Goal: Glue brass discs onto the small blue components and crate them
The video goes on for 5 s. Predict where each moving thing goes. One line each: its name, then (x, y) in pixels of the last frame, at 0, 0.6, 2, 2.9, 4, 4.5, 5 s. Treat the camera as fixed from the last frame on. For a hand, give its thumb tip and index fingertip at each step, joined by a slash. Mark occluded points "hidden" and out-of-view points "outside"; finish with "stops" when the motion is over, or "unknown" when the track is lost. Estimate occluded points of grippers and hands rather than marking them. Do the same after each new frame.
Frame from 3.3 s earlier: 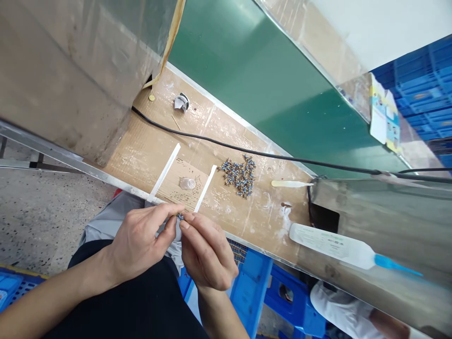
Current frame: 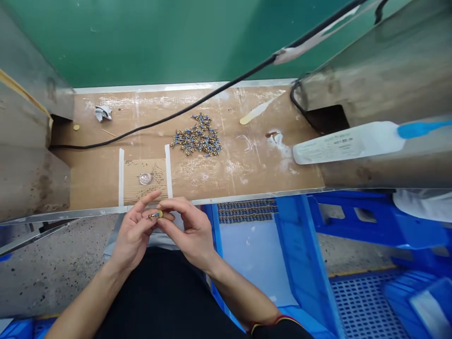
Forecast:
left hand: (162, 212)/(161, 191) (201, 226)/(192, 199) (191, 225)/(183, 206) (141, 226)/(147, 220) outside outside (62, 232)/(64, 230)
right hand: (160, 218)/(160, 207) (241, 211)/(237, 207) (288, 209)/(290, 212) (217, 154)/(206, 152) unknown

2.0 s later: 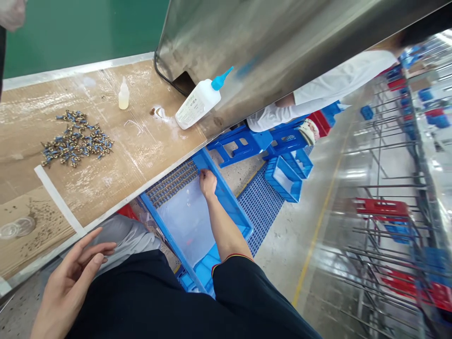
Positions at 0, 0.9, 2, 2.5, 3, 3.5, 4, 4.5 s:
small blue component: hidden hidden hidden hidden (37, 231) (10, 249) stops
left hand: (102, 253)/(99, 231) (34, 304)/(56, 281) unknown
right hand: (197, 170)/(200, 171) (102, 162)/(92, 164) unknown

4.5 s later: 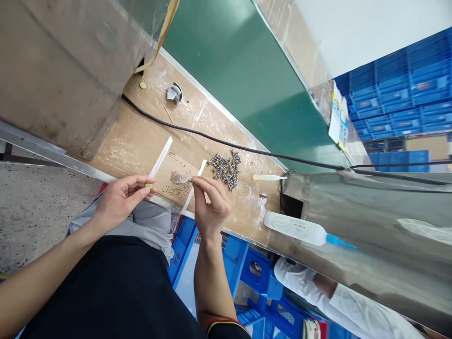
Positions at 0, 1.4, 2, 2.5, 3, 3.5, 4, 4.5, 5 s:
brass disc: (149, 186) (149, 185) (150, 185) (149, 185) (149, 185) (149, 186) (167, 200) (168, 204) (171, 206)
small blue component: (189, 181) (187, 179) (187, 181) (189, 181) (189, 182) (188, 182) (176, 202) (175, 205) (175, 207)
left hand: (154, 188)/(155, 181) (155, 188)/(155, 181) (155, 188)/(155, 181) (155, 188)/(155, 182) (155, 188)/(155, 181) (156, 188)/(155, 181) (171, 205)/(172, 195) (170, 209)/(176, 198) (170, 210)/(178, 201)
right hand: (196, 183)/(189, 180) (193, 182)/(187, 179) (194, 183)/(188, 181) (195, 182)/(189, 180) (195, 184)/(190, 181) (195, 185)/(189, 182) (182, 206)/(180, 203) (180, 208)/(178, 206) (181, 210)/(178, 207)

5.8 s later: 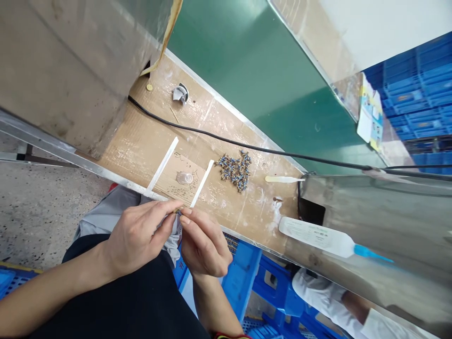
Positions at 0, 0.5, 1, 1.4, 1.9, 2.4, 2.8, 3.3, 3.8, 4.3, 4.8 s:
brass disc: (181, 216) (185, 224) (195, 211) hidden hidden hidden hidden hidden hidden hidden hidden
small blue component: (179, 214) (182, 222) (191, 215) hidden hidden hidden hidden hidden hidden hidden hidden
left hand: (174, 214)/(184, 204) (177, 213)/(187, 213) (197, 216)/(190, 201) (217, 242)/(208, 218) (202, 244)/(198, 223) (200, 246)/(196, 225) (205, 247)/(198, 227) (204, 247)/(199, 230) (188, 241)/(189, 230) (163, 223)/(165, 215) (162, 221)/(163, 213)
right hand: (183, 220)/(185, 219) (186, 214)/(191, 212) (199, 214)/(197, 211) (225, 238)/(226, 236) (245, 251)/(245, 253) (239, 246)/(241, 249) (238, 248)/(238, 251) (257, 260)/(250, 260) (250, 180)/(257, 168) (215, 185)/(229, 170) (249, 147)/(238, 138)

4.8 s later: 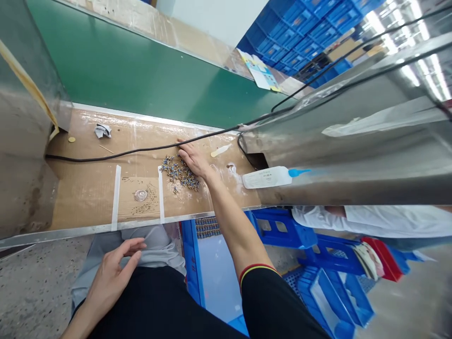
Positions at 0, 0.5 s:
left hand: (140, 249)/(143, 240) (118, 260)/(125, 252)
right hand: (179, 149)/(173, 144) (157, 170)/(153, 160)

